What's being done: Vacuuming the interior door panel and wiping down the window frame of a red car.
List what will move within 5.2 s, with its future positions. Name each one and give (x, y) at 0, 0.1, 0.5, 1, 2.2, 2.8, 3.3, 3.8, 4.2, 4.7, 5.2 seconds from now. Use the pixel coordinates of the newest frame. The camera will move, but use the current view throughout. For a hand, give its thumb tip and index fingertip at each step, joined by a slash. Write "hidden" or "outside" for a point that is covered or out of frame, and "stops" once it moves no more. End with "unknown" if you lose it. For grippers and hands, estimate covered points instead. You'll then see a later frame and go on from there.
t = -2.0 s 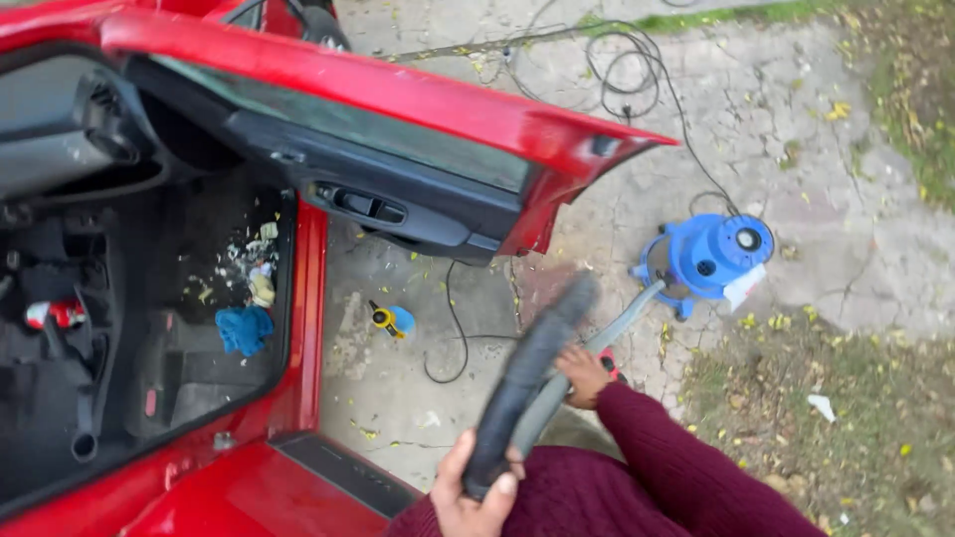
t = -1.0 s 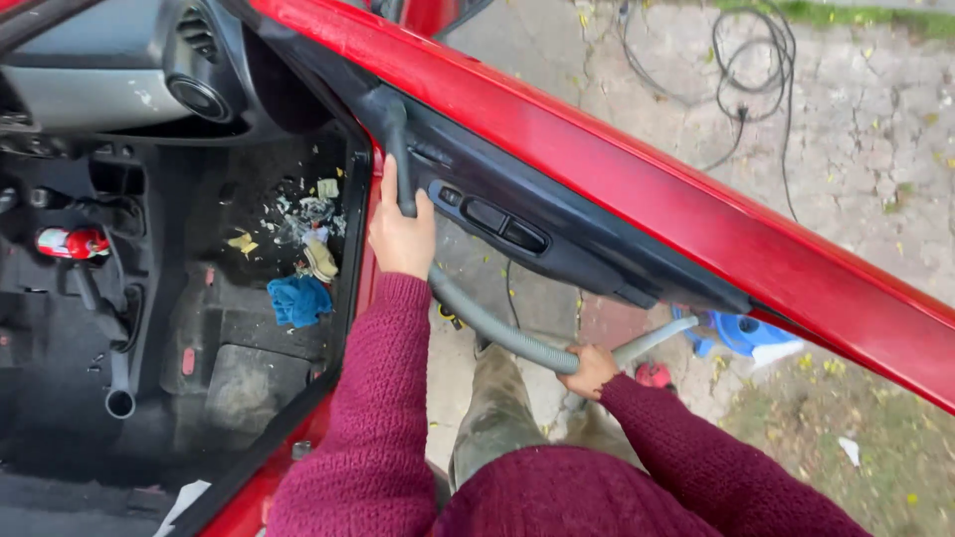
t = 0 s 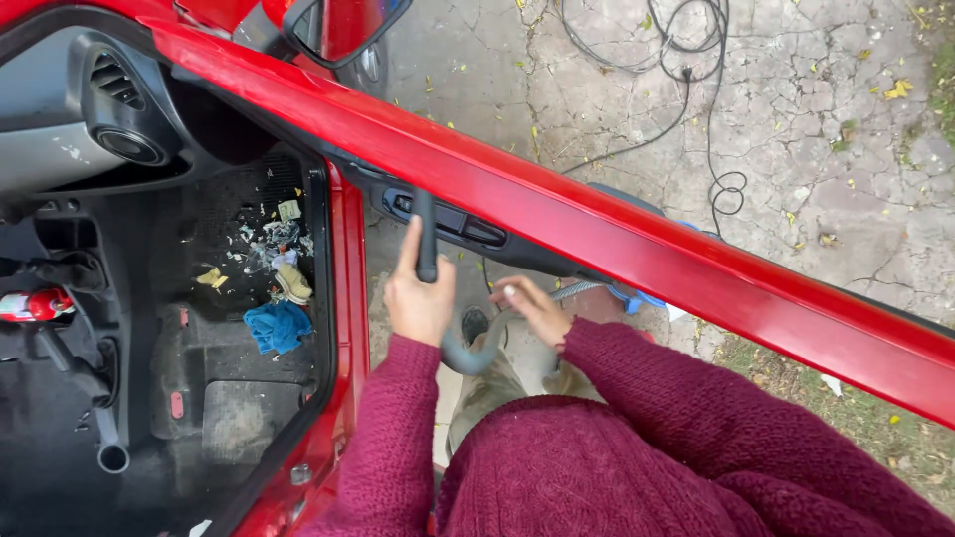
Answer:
grey vacuum hose with black nozzle: (425, 246) (468, 266) (635, 346) (717, 398) (521, 273) (532, 253) (534, 261) (528, 261) (470, 236) (449, 232) (466, 240)
left hand: (440, 259)/(412, 218) (482, 277)/(455, 234) (644, 361)/(630, 315) (719, 429)/(716, 381) (532, 284)/(506, 270) (519, 327)/(517, 310) (496, 319)/(495, 300) (485, 327)/(486, 314) (467, 321)/(469, 310) (456, 314)/(458, 303) (456, 322)/(459, 309)
right hand: (509, 292)/(498, 289) (536, 286)/(520, 285) (618, 334)/(610, 331) (727, 297)/(678, 307) (530, 285)/(522, 262) (516, 246)/(509, 233) (518, 259)/(513, 238) (513, 258)/(511, 235) (468, 236)/(465, 218) (451, 239)/(445, 219) (464, 248)/(460, 225)

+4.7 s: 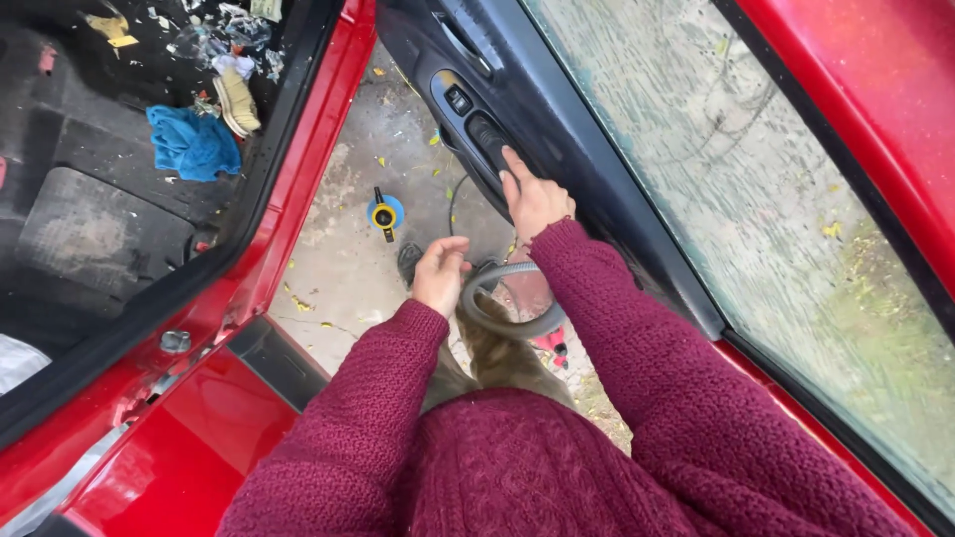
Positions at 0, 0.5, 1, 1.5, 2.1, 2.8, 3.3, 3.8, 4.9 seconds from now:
grey vacuum hose with black nozzle: (504, 164) (529, 188) (506, 154) (485, 143) (456, 115) (503, 191) (578, 272) (611, 276) (555, 277)
left hand: (458, 254)/(464, 242) (452, 262)/(462, 250) (406, 269)/(414, 258) (395, 267)/(405, 259) (384, 287)/(392, 276) (399, 287)/(407, 277) (461, 312)/(468, 300) (475, 319)/(482, 309) (565, 297)/(562, 261)
right hand: (504, 174)/(507, 147) (524, 196)/(530, 167) (509, 165)/(516, 136) (487, 152)/(493, 119) (458, 112)/(459, 84) (507, 204)/(507, 173) (575, 277)/(574, 246) (612, 276)/(615, 250) (630, 334)/(628, 308)

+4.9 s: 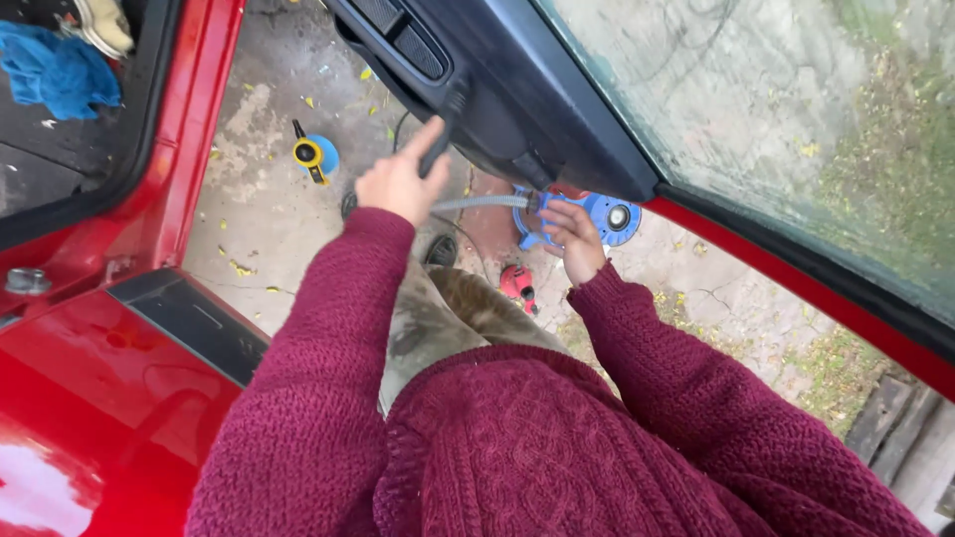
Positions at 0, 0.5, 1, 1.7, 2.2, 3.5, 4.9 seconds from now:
grey vacuum hose with black nozzle: (436, 146) (454, 199) (409, 166) (440, 175) (499, 218) (500, 160) (323, 33)
left hand: (450, 170)/(443, 127) (449, 216)/(443, 176) (415, 193)/(400, 155) (446, 197)/(419, 161) (488, 221)/(494, 194) (493, 189)/(493, 159) (310, 32)/(325, 24)
right hand: (555, 235)/(552, 205) (566, 240)/(564, 209) (572, 231)/(569, 203) (569, 221)/(569, 188) (576, 204)/(577, 174) (515, 129)/(522, 94) (322, 19)/outside

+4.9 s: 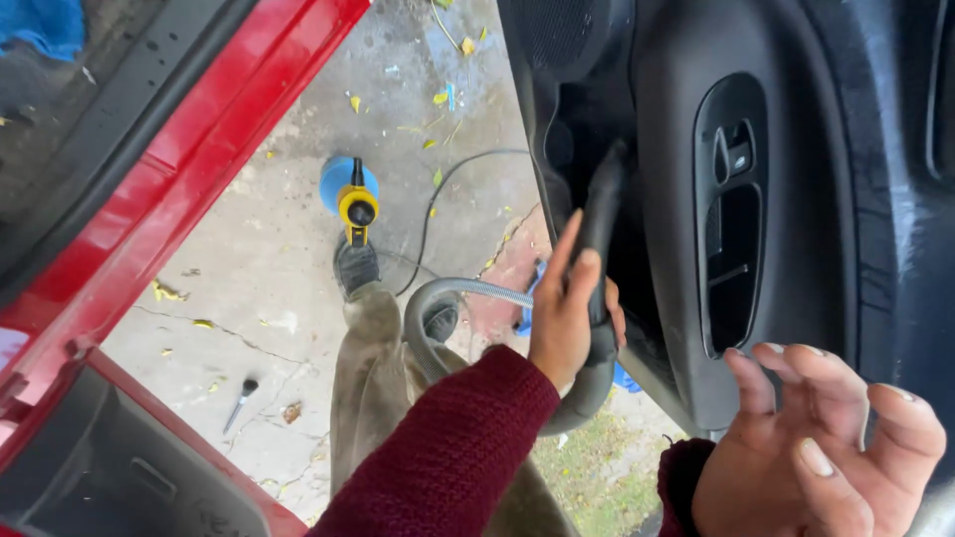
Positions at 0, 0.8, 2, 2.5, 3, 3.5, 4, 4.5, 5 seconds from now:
grey vacuum hose with black nozzle: (594, 246) (579, 263) (562, 281) (598, 356) (618, 437) (564, 293) (539, 221) (578, 181) (577, 199)
left hand: (594, 256)/(582, 212) (569, 231)/(589, 218) (566, 322)/(563, 263) (582, 396)/(591, 350) (614, 465)/(598, 426) (560, 308)/(564, 269) (545, 215)/(534, 177) (600, 192)/(556, 161) (593, 209)/(553, 169)
right hand: (807, 450)/(865, 407) (567, 516)/(547, 532) (573, 515)/(559, 523) unknown

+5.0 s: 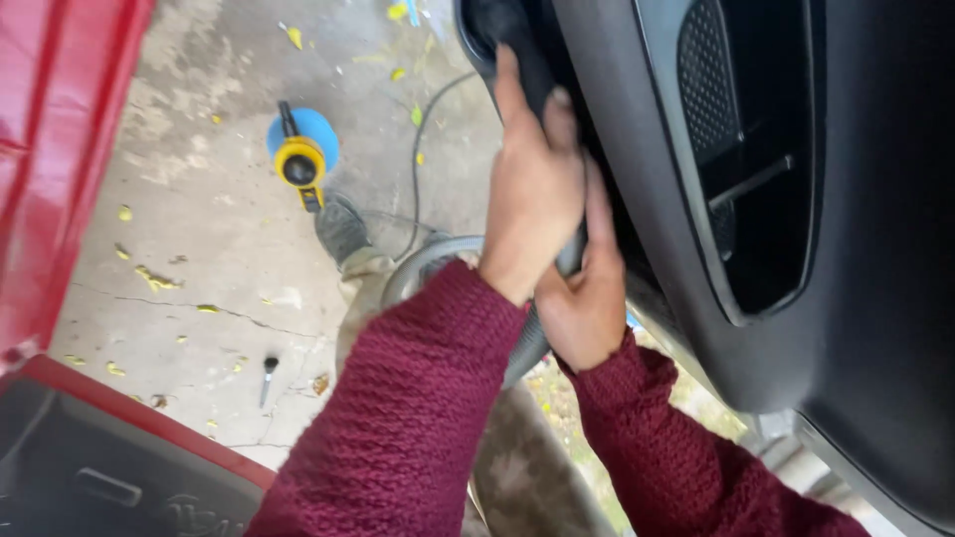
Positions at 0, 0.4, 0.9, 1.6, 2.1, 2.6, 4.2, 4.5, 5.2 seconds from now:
grey vacuum hose with black nozzle: (537, 90) (529, 64) (546, 81) (503, 83) (431, 173) (382, 233) hidden (437, 215) (257, 242)
left hand: (560, 100)/(496, 48) (546, 74)/(489, 8) (579, 89)/(511, 55) (515, 109)/(497, 43) unknown
right hand: (526, 241)/(584, 155) (501, 267)/(555, 179) (601, 299)/(634, 236) (549, 346)/(593, 274) (479, 423)/(448, 387) (475, 437)/(436, 403) (508, 410)/(477, 365) (501, 313)/(484, 277) (342, 47)/(304, 5)

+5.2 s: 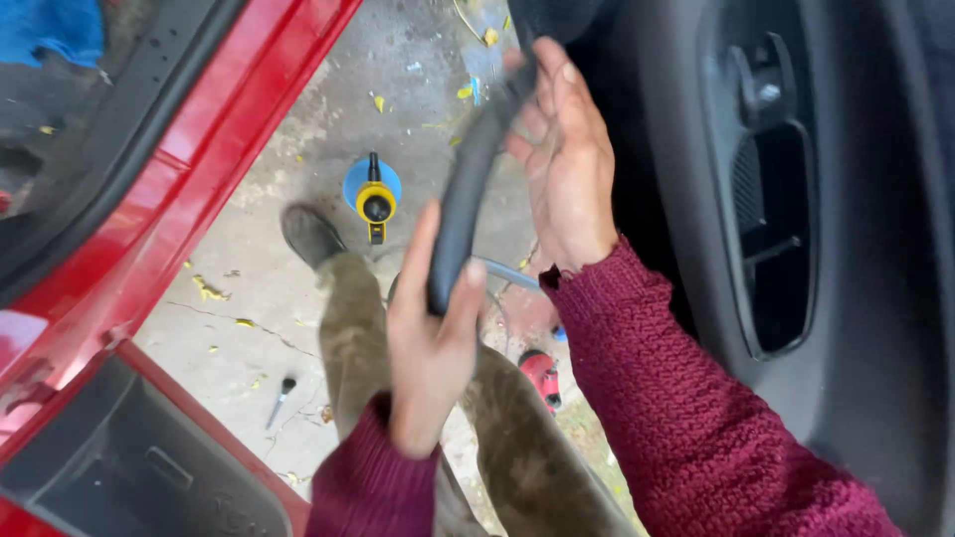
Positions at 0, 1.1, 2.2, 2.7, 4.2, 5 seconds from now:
grey vacuum hose with black nozzle: (466, 201) (504, 60) (475, 28) outside outside outside
left hand: (486, 264)/(441, 197) (500, 131)/(479, 86) (498, 85)/(471, 37) (479, 54)/(453, 2) (469, 25)/outside (478, 19)/outside
right hand: (573, 77)/(530, 53) (441, 75)/(420, 69) (454, 58)/(427, 46) (469, 13)/outside (491, 58)/(465, 43) (489, 127)/(469, 113)

